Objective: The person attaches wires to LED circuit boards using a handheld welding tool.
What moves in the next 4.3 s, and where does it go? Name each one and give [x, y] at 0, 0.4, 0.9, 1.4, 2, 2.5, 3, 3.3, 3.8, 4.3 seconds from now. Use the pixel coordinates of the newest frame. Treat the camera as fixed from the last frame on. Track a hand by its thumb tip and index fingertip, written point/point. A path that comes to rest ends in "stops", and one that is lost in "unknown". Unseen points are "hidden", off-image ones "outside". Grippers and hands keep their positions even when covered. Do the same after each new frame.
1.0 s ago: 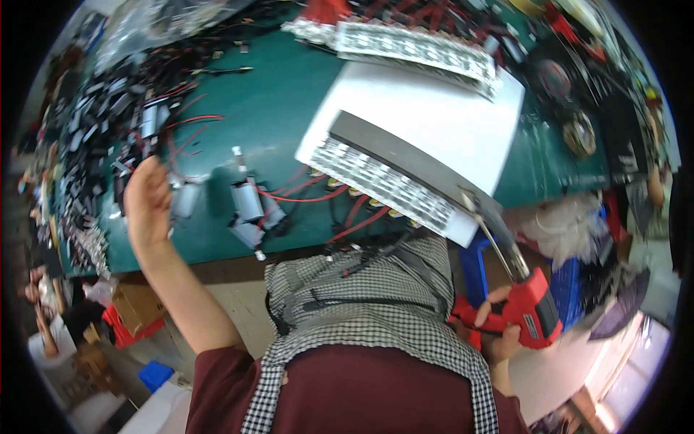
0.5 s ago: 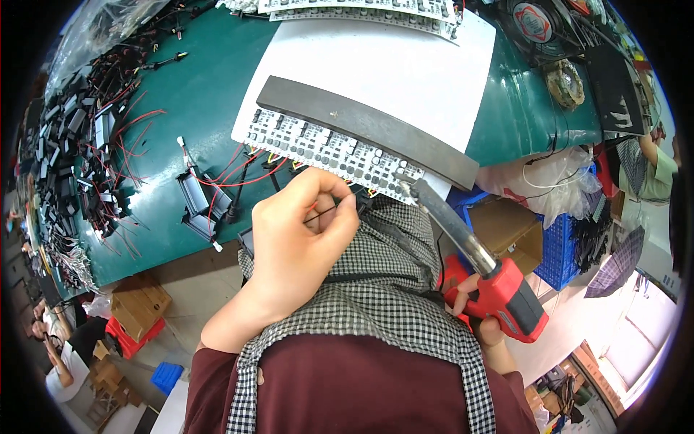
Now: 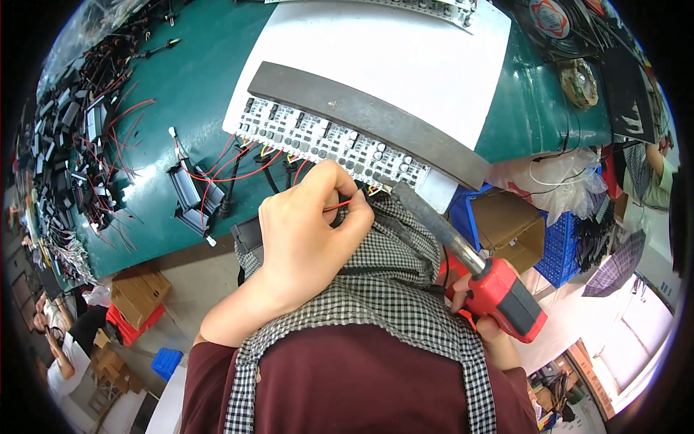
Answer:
red soldering gun: [493, 282] [494, 281] [490, 277] [498, 277] [493, 274] [498, 274] [504, 271] [508, 271] [514, 270] [516, 270]
right hand: [456, 323]/[468, 272] [458, 324]/[471, 271] [456, 322]/[470, 264] [461, 320]/[473, 270] [463, 320]/[473, 263] [483, 322]/[478, 258] [482, 317]/[481, 253] [494, 323]/[495, 243] [499, 321]/[484, 254] [508, 320]/[478, 261]

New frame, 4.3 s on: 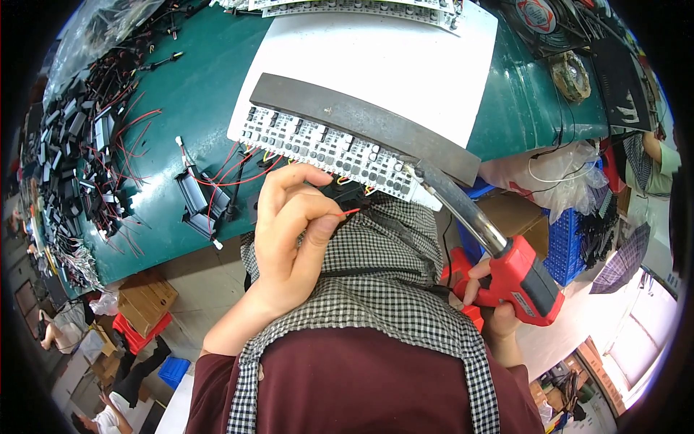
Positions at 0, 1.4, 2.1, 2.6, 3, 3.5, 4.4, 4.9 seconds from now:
red soldering gun: [515, 264] [493, 265] [503, 262] [530, 241] [530, 251] [512, 193] [454, 214] [469, 205]
black connector cable with yellow and white leads: [163, 62] [163, 62] [163, 62] [163, 62] [178, 64] [408, 250] [375, 259] [389, 252]
left hand: [335, 210]/[338, 210] [356, 200]/[341, 207] [354, 197]/[339, 204] [236, 122]/[240, 117] [177, 67]/[174, 60] [412, 265]/[419, 231] [381, 260]/[376, 244] [387, 259]/[387, 236]
right hand: [509, 312]/[478, 258] [462, 312]/[470, 255] [488, 318]/[477, 246] [523, 285]/[500, 245] [519, 294]/[502, 240] [429, 248]/[455, 196] [402, 257]/[439, 186] [412, 247]/[426, 212]

